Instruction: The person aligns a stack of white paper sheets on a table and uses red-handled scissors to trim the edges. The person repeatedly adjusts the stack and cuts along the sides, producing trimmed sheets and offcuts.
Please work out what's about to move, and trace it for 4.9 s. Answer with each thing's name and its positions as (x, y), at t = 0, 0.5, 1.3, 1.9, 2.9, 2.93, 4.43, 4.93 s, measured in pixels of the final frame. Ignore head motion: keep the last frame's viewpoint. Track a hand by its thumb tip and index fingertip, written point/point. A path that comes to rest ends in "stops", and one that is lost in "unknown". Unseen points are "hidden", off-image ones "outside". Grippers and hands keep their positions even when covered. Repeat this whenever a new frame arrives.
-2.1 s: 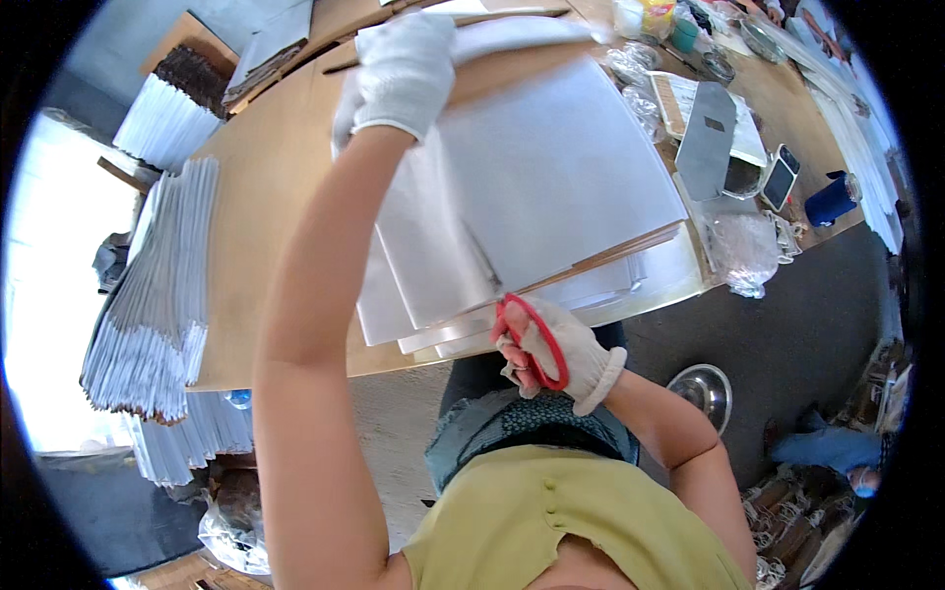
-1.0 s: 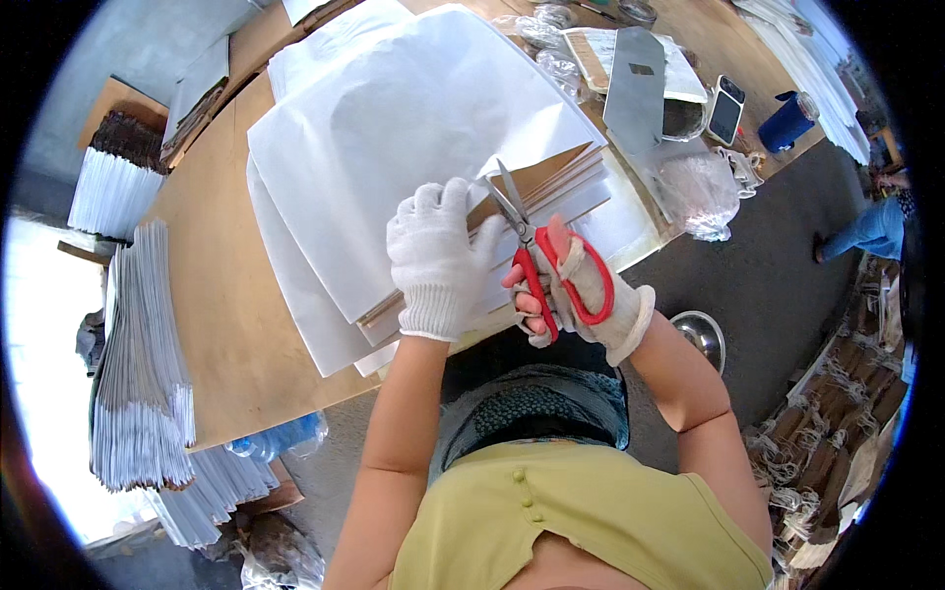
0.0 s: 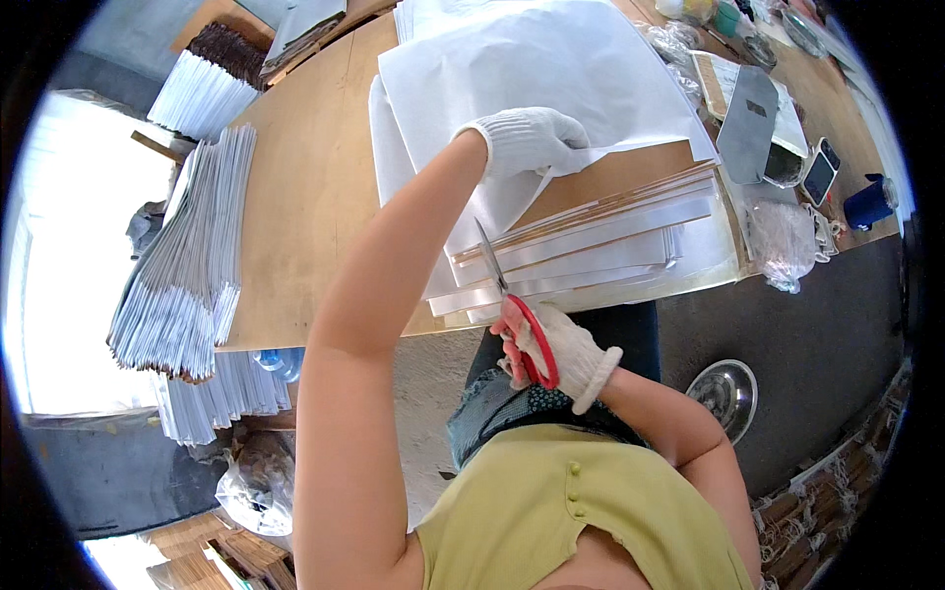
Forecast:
red-handled scissors: (511, 307) (618, 278) (686, 247) (532, 306) (652, 283) (664, 275) (632, 258) (656, 265)
white paper bag with brown lining: (534, 103) (530, 61) (471, 8) stops
white paper bag with brown lining: hidden (599, 159) (604, 152) (567, 147) (504, 39) stops
white paper bag with brown lining: hidden hidden hidden hidden (606, 177) (608, 177) (527, 60) (527, 60)
left hand: (590, 163)/(579, 161) (544, 84)/(556, 70) (573, 182)/(575, 160) (552, 128)/(546, 114) (593, 191)/(575, 172) (590, 192)/(575, 172) (585, 198)/(574, 176) (567, 197)/(569, 174)
right hand: (504, 313)/(496, 334) (643, 259)/(584, 299) (692, 230)/(671, 262) (527, 305)/(523, 339) (674, 249)/(624, 297) (685, 243)/(639, 290) (664, 239)/(603, 289) (661, 254)/(640, 284)

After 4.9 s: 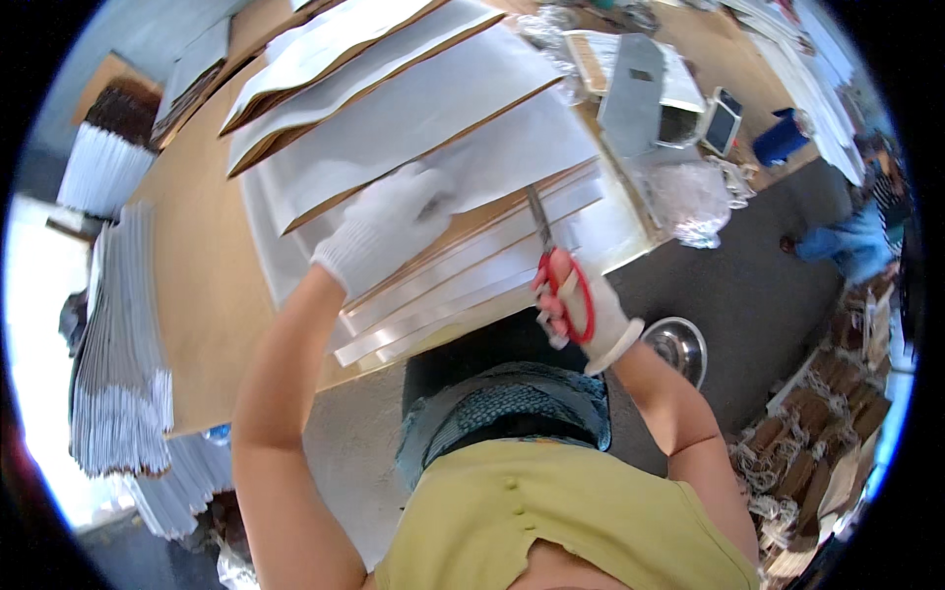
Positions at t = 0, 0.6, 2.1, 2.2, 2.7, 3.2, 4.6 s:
red-handled scissors: (554, 265) (442, 336) (575, 267) (594, 233) (427, 349) (497, 302) (418, 344)
white paper bag with brown lining: (465, 184) (443, 153) (378, 100) stops
white paper bag with brown lining: hidden hidden (484, 191) (484, 190) (446, 206) (435, 139) (400, 131)
left hand: (446, 218)/(445, 192) (414, 153)/(413, 143) (450, 219)/(441, 191) (450, 219)/(441, 191) (449, 205)/(448, 183) (404, 134)/(407, 123) (440, 198)/(437, 182)
right hand: (556, 253)/(542, 287) (443, 333)/(443, 365) (582, 246)/(555, 291) (597, 223)/(577, 263) (418, 359)/(423, 375) (518, 289)/(476, 336) (405, 359)/(416, 374)

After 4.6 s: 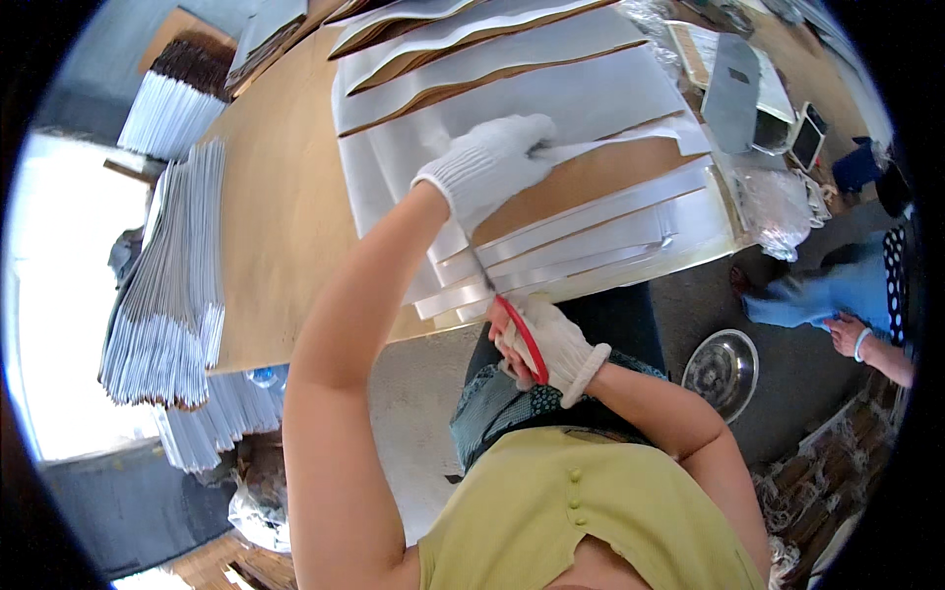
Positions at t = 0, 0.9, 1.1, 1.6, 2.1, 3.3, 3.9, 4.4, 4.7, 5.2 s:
red-handled scissors: (503, 307) (641, 260) (648, 245) (661, 282) (555, 321) (645, 251) (622, 214) (620, 216) (668, 242) (638, 237)
white paper bag with brown lining: (561, 174) (538, 123) (538, 123) (538, 123) (538, 123) hidden hidden hidden hidden hidden
white paper bag with brown lining: hidden (591, 184) (586, 181) (591, 182) (561, 183) outside stops
left hand: (546, 160)/(542, 145) (572, 206)/(561, 171) (574, 207)/(562, 168) (561, 193)/(559, 168) (559, 187)/(561, 164) (599, 236)/(587, 178) (538, 170)/(527, 126) (582, 27)/outside (671, 159)/(672, 117) (592, 185)/(575, 159)
right hand: (488, 320)/(496, 338) (677, 220)/(609, 279) (690, 219)/(611, 274) (684, 253)/(637, 301) (552, 316)/(538, 340) (642, 247)/(614, 262) (615, 211)/(604, 225) (618, 211)/(608, 232) (673, 236)/(640, 245) (683, 207)/(601, 253)

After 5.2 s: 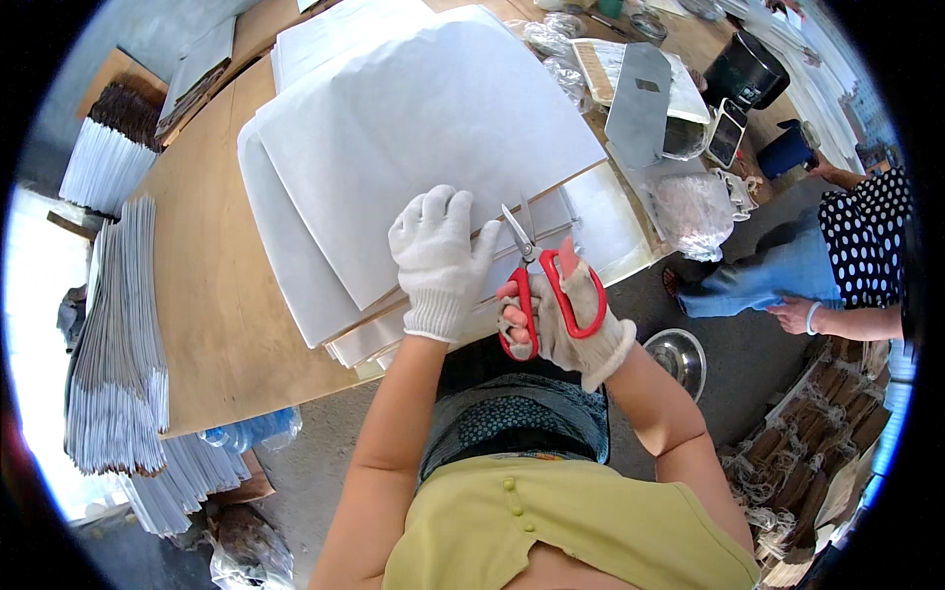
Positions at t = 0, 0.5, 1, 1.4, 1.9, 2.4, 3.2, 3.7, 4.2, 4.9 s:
red-handled scissors: (537, 273) (594, 249) (486, 329) (446, 335) (550, 262) (570, 282) (563, 289) (544, 282) (453, 332) (560, 282)
white paper bag with brown lining: (421, 147) (435, 146) (428, 153) (421, 141) (405, 112) stops
white paper bag with brown lining: hidden hidden hidden hidden (488, 186) (500, 177) (499, 177) (483, 199) (461, 190) (437, 152)
left hand: (489, 225)/(468, 203) (464, 207)/(458, 190) (464, 202)/(456, 183) (444, 181)/(443, 162) (485, 218)/(480, 188) (489, 209)/(477, 191) (482, 203)/(471, 188) (469, 208)/(473, 187) (448, 171)/(444, 163) (480, 207)/(469, 196)
right hand: (583, 236)/(502, 294) (606, 231)/(572, 277) (482, 320)/(470, 346) (442, 345)/(449, 362) (594, 228)/(520, 292) (597, 272)/(547, 310) (589, 257)/(543, 312) (548, 279)/(529, 308) (448, 335)/(457, 358) (577, 251)/(537, 306)

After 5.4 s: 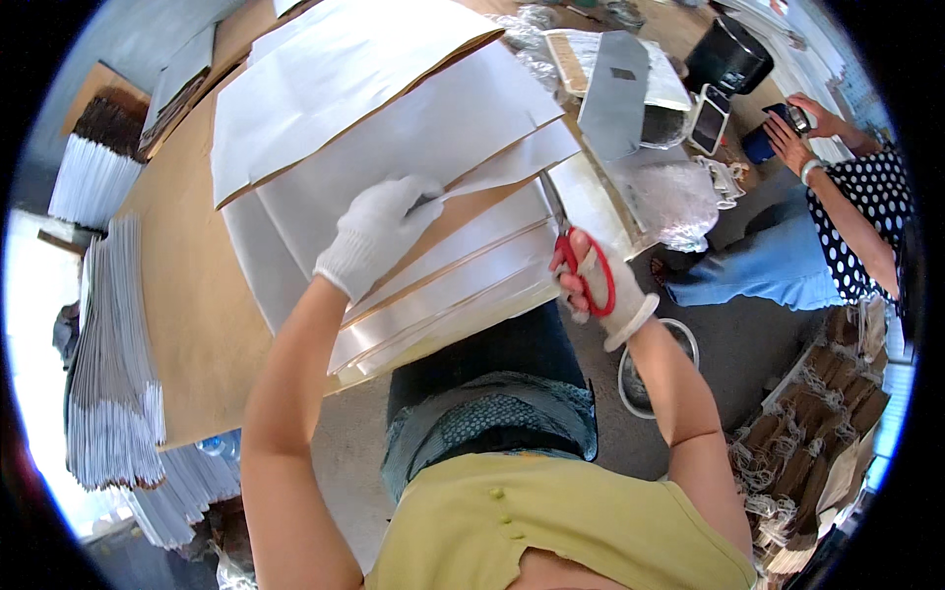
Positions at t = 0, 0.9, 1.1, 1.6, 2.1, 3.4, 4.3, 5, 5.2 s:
red-handled scissors: (570, 243) (511, 296) (543, 268) (516, 257) (490, 293) (433, 359) (502, 291) (539, 264) (431, 351)
white paper bag with brown lining: (458, 199) (264, 79) (284, 37) (284, 37) (284, 37) hidden hidden hidden hidden
white paper bag with brown lining: hidden (389, 195) (389, 195) (352, 165) (367, 165) (374, 172) (355, 121) stops
left hand: (438, 205)/(436, 195) (357, 116)/(342, 77) (488, 250)/(479, 192) (481, 206)/(463, 169) (437, 243)/(411, 209) (399, 218)/(412, 202) (389, 221)/(395, 194) (412, 228)/(414, 210) (412, 220)/(413, 201)
right hand: (575, 228)/(556, 269) (513, 288)/(484, 321) (551, 255)/(511, 287) (530, 238)/(489, 279) (523, 262)/(470, 323) (430, 359)/(426, 379) (531, 254)/(471, 317) (539, 255)/(530, 283) (428, 358)/(427, 374)

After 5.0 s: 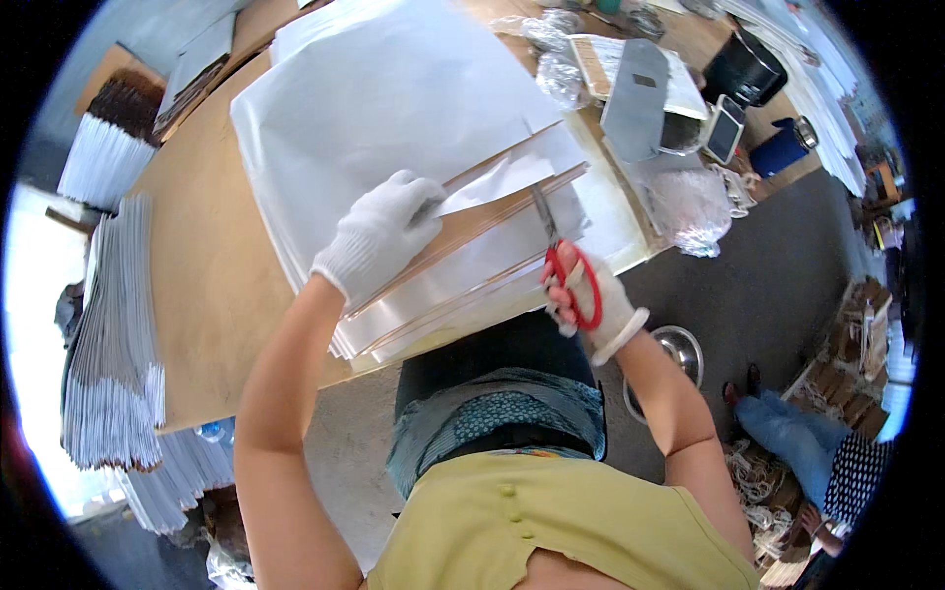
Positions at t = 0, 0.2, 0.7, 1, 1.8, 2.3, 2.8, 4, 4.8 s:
red-handled scissors: (560, 258) (449, 341) (473, 322) (521, 280) (465, 332) (450, 335) (523, 271) (495, 311) (527, 307)
white paper bag with brown lining: (465, 199) (455, 209) (421, 143) (394, 152) stops
white paper bag with brown lining: hidden hidden (457, 212) (468, 200) (445, 218) (429, 187) (377, 109) stops
white paper bag with brown lining: hidden hidden hidden hidden hidden hidden (472, 211) (439, 136) (411, 158)
white paper bag with brown lining: hidden hidden hidden hidden hidden hidden hidden (456, 207) (477, 199)
left hand: (438, 216)/(439, 199) (437, 209)/(438, 191) (397, 138)/(397, 129) (438, 215)/(441, 189) (436, 211)/(438, 189) (407, 148)/(409, 136) (456, 219)/(455, 194) (400, 145)/(414, 127) (451, 225)/(443, 203)
right hand: (561, 249)/(549, 277) (446, 347)/(442, 364) (477, 308)/(462, 356) (552, 239)/(490, 306) (467, 324)/(451, 354) (449, 324)/(442, 367) (550, 242)/(496, 306) (514, 289)/(475, 342) (551, 286)/(508, 338)

